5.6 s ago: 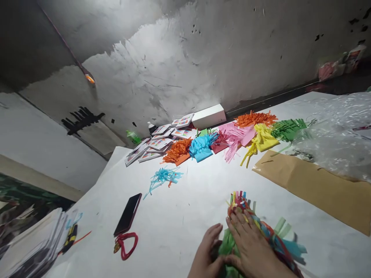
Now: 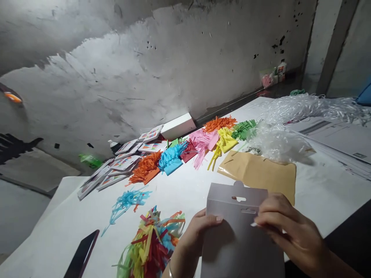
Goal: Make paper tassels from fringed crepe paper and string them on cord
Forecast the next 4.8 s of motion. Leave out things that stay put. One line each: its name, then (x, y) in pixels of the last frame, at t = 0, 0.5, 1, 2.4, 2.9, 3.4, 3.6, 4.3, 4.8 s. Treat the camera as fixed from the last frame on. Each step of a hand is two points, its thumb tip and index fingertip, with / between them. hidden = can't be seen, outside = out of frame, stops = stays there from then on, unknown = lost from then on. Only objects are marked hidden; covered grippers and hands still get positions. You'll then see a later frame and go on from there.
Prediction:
flat gray cardboard packaging box: (242, 239) (237, 246) (204, 255) (239, 268) (228, 260) outside outside outside outside
left hand: (221, 217)/(227, 211) (209, 222)/(216, 209) (183, 269)/(188, 231) (213, 257)/(224, 243) (203, 252)/(212, 234) outside/(222, 229) (199, 274)/(207, 226) outside outside

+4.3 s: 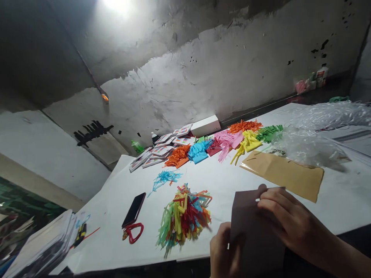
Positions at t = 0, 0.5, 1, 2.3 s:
flat gray cardboard packaging box: (257, 239) (256, 239) (269, 244) (255, 228)
left hand: (238, 230)/(238, 231) (239, 232)/(241, 236) (249, 239)/(242, 221) (230, 219)/(236, 219)
right hand: (272, 210)/(259, 211) (265, 215)/(256, 218) (281, 231)/(286, 240) (267, 221)/(264, 222)

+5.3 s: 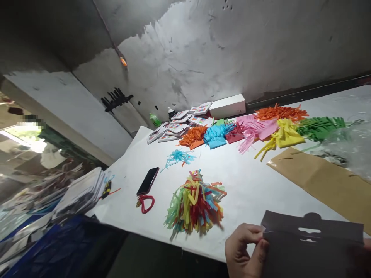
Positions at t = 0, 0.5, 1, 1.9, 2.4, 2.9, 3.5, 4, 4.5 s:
flat gray cardboard packaging box: (310, 255) (308, 250) (302, 255) (306, 258) (301, 254) (305, 265) (315, 266) (317, 270) (311, 270)
left hand: (262, 240)/(263, 242) (260, 233)/(264, 236) (254, 221)/(256, 226) (264, 221)/(268, 222) (262, 220)/(272, 217) (250, 217)/(257, 212) (277, 232)/(287, 223) (289, 250)/(291, 242) (267, 217)/(267, 207)

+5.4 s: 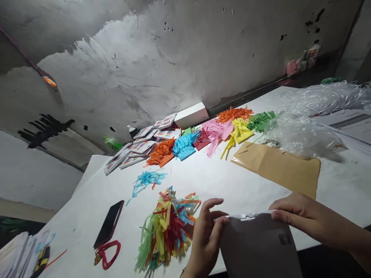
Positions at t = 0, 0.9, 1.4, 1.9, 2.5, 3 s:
flat gray cardboard packaging box: (259, 249) (259, 248) (253, 251) (251, 247) (252, 246) (255, 250)
left hand: (224, 214)/(222, 204) (227, 216)/(220, 194) (233, 201)/(233, 188) (233, 198)/(235, 188) (235, 196)/(236, 189) (241, 203)/(243, 195)

